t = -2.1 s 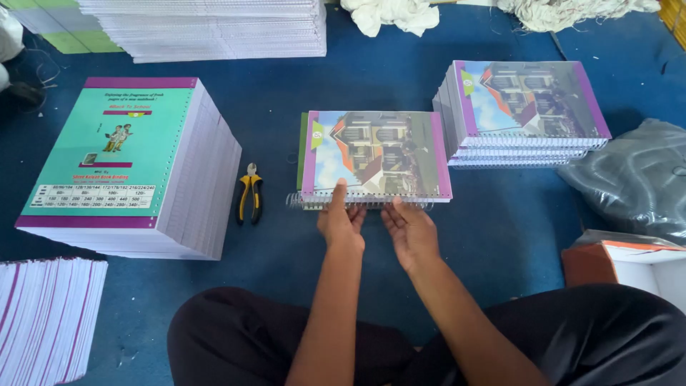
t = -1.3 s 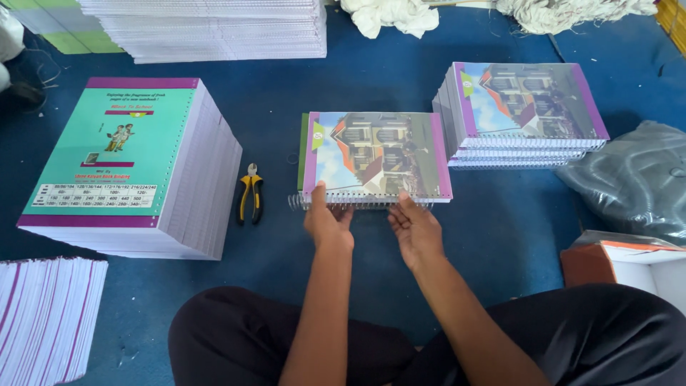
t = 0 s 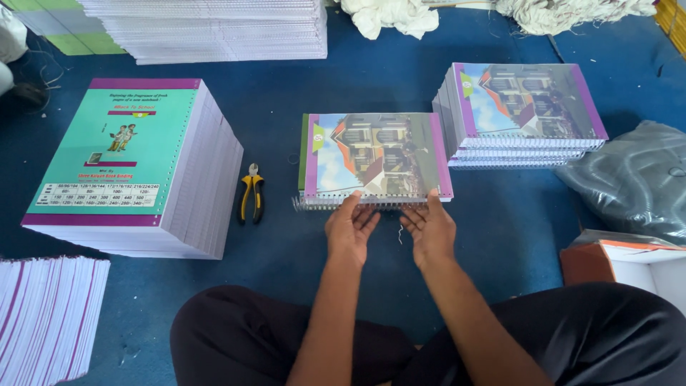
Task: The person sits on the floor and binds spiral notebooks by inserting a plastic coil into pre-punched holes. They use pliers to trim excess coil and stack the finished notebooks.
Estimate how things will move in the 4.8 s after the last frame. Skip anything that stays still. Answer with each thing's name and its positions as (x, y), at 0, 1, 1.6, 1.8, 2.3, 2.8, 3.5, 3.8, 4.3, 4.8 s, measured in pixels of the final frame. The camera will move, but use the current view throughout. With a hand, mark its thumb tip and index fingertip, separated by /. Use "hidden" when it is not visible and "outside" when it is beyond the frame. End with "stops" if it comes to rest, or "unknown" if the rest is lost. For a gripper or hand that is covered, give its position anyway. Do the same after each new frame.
left hand: (357, 195)/(357, 196) (364, 192)/(363, 201) (355, 191)/(351, 199) (353, 185)/(355, 195) (364, 197)/(361, 200) (331, 198)/(334, 193) (322, 190)/(326, 188) (327, 186)/(333, 200) (368, 197)/(363, 196) (363, 199)/(362, 196)
right hand: (434, 193)/(418, 196) (414, 201)/(413, 194) (404, 200)/(400, 194) (402, 199)/(402, 196) (400, 200)/(395, 193) (405, 188)/(396, 201) (398, 194)/(398, 202) (402, 195)/(397, 195) (403, 190)/(401, 199) (405, 198)/(406, 191)

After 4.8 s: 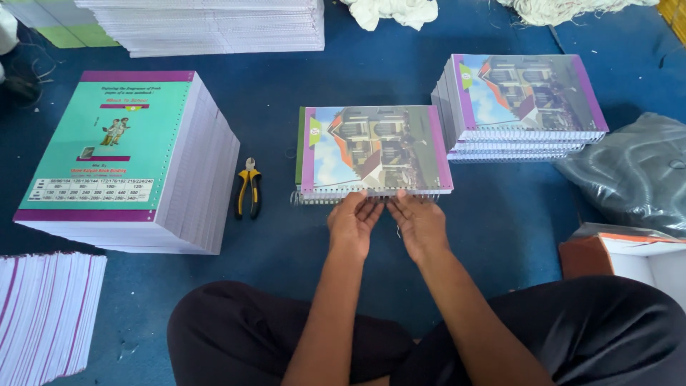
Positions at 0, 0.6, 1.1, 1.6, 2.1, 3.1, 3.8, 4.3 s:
left hand: (362, 193)/(361, 191) (370, 186)/(367, 195) (348, 188)/(354, 188) (333, 197)/(331, 191) (327, 188)/(335, 193) (327, 189)/(332, 192) (339, 193)/(339, 197) (343, 192)/(340, 199)
right hand: (403, 192)/(404, 185) (419, 188)/(407, 188) (438, 192)/(420, 194) (440, 185)/(421, 194) (436, 188)/(422, 194) (421, 193)/(418, 196) (402, 198)/(400, 197) (393, 197)/(393, 190)

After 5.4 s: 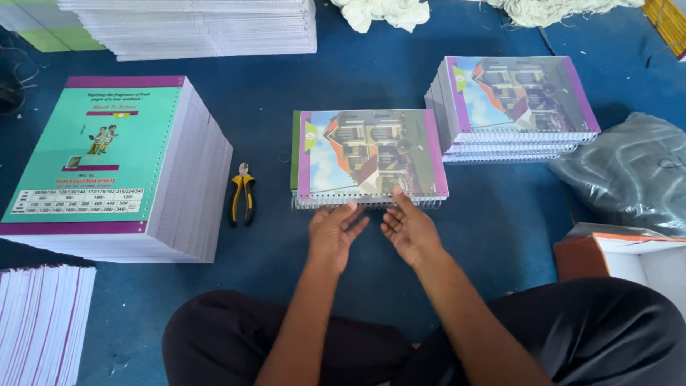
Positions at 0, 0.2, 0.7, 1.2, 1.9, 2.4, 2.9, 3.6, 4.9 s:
left hand: (352, 203)/(345, 196) (353, 200)/(347, 199) (328, 202)/(328, 195) (331, 193)/(329, 207) (326, 192)/(329, 196) (362, 204)/(351, 194) (356, 202)/(354, 198) (356, 197)/(359, 200) (336, 194)/(338, 195)
right hand: (397, 191)/(394, 204) (403, 196)/(397, 198) (406, 188)/(401, 199) (409, 199)/(407, 196) (410, 199)/(407, 195) (409, 197)/(407, 193) (409, 190)/(407, 199) (440, 191)/(425, 194) (415, 190)/(412, 198)

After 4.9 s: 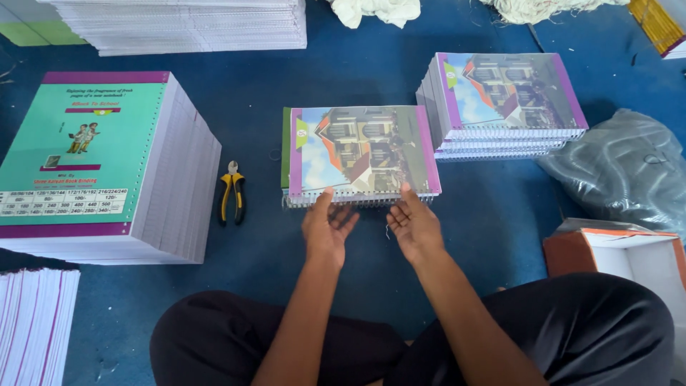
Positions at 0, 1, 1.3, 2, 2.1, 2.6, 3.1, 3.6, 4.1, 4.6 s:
left hand: (327, 192)/(329, 193) (352, 198)/(344, 195) (351, 191)/(349, 198) (328, 185)/(325, 198) (322, 188)/(322, 191) (320, 184)/(324, 197) (329, 192)/(330, 198) (328, 191)/(330, 202) (326, 191)/(326, 192) (318, 194)/(319, 189)
right hand: (407, 187)/(404, 195) (402, 190)/(391, 194) (395, 195)/(391, 193) (393, 195)/(392, 194) (396, 192)/(393, 196) (396, 193)/(395, 189) (409, 185)/(396, 193) (438, 187)/(420, 189) (442, 185)/(419, 189) (437, 181)/(418, 187)

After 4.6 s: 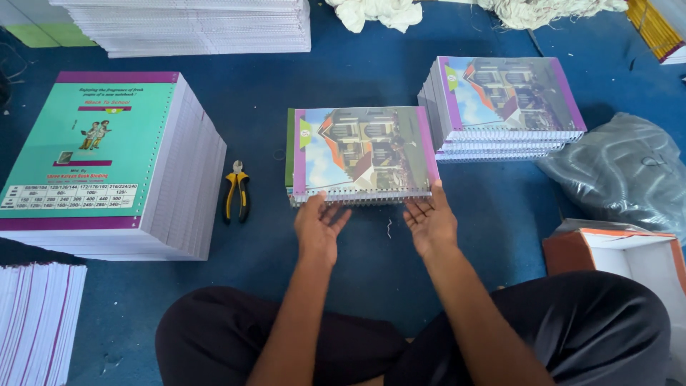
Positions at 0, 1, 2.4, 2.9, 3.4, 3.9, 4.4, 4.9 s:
left hand: (321, 195)/(321, 190) (344, 198)/(335, 191) (353, 193)/(348, 198) (333, 197)/(334, 195) (326, 197)/(327, 192) (327, 187)/(331, 198) (334, 186)/(334, 197) (289, 184)/(290, 186)
right hand: (438, 183)/(419, 189) (440, 181)/(423, 188) (401, 191)/(398, 189) (403, 190)/(394, 195) (398, 188)/(396, 198) (403, 193)/(401, 193) (417, 187)/(407, 189) (454, 181)/(432, 185)

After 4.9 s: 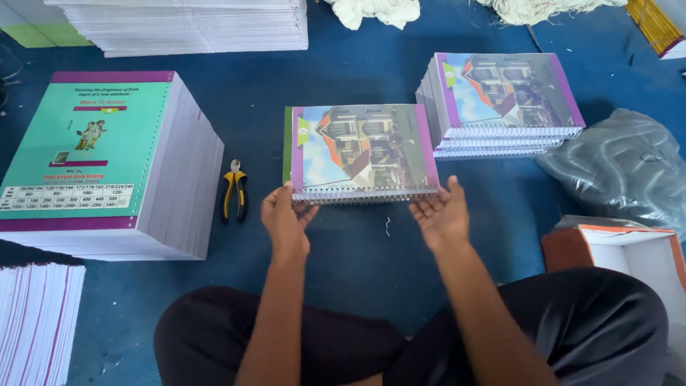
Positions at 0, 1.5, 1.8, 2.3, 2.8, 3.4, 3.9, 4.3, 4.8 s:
house-cover notebook with purple borders: (363, 148) (373, 193) (370, 203) (367, 200) (364, 199) (363, 198) (360, 204) (343, 193) (341, 193)
clear plastic spiral coil: (366, 194) (372, 172) (370, 185) (367, 182) (364, 183) (363, 183) (361, 185) (350, 171) (350, 172)
left hand: (287, 183)/(289, 185) (296, 192)/(288, 176) (311, 206)/(282, 169) (315, 203)/(304, 190) (316, 204)/(297, 183) (314, 203)/(296, 187) (303, 196)/(271, 167) (423, 188)/(430, 155) (431, 183)/(433, 169)
right hand: (453, 178)/(431, 183) (454, 183)/(453, 164) (434, 200)/(443, 164) (417, 197)/(427, 181) (415, 200)/(425, 171) (411, 198)/(417, 184) (415, 199)/(421, 184) (417, 201)/(416, 181) (446, 185)/(435, 178)

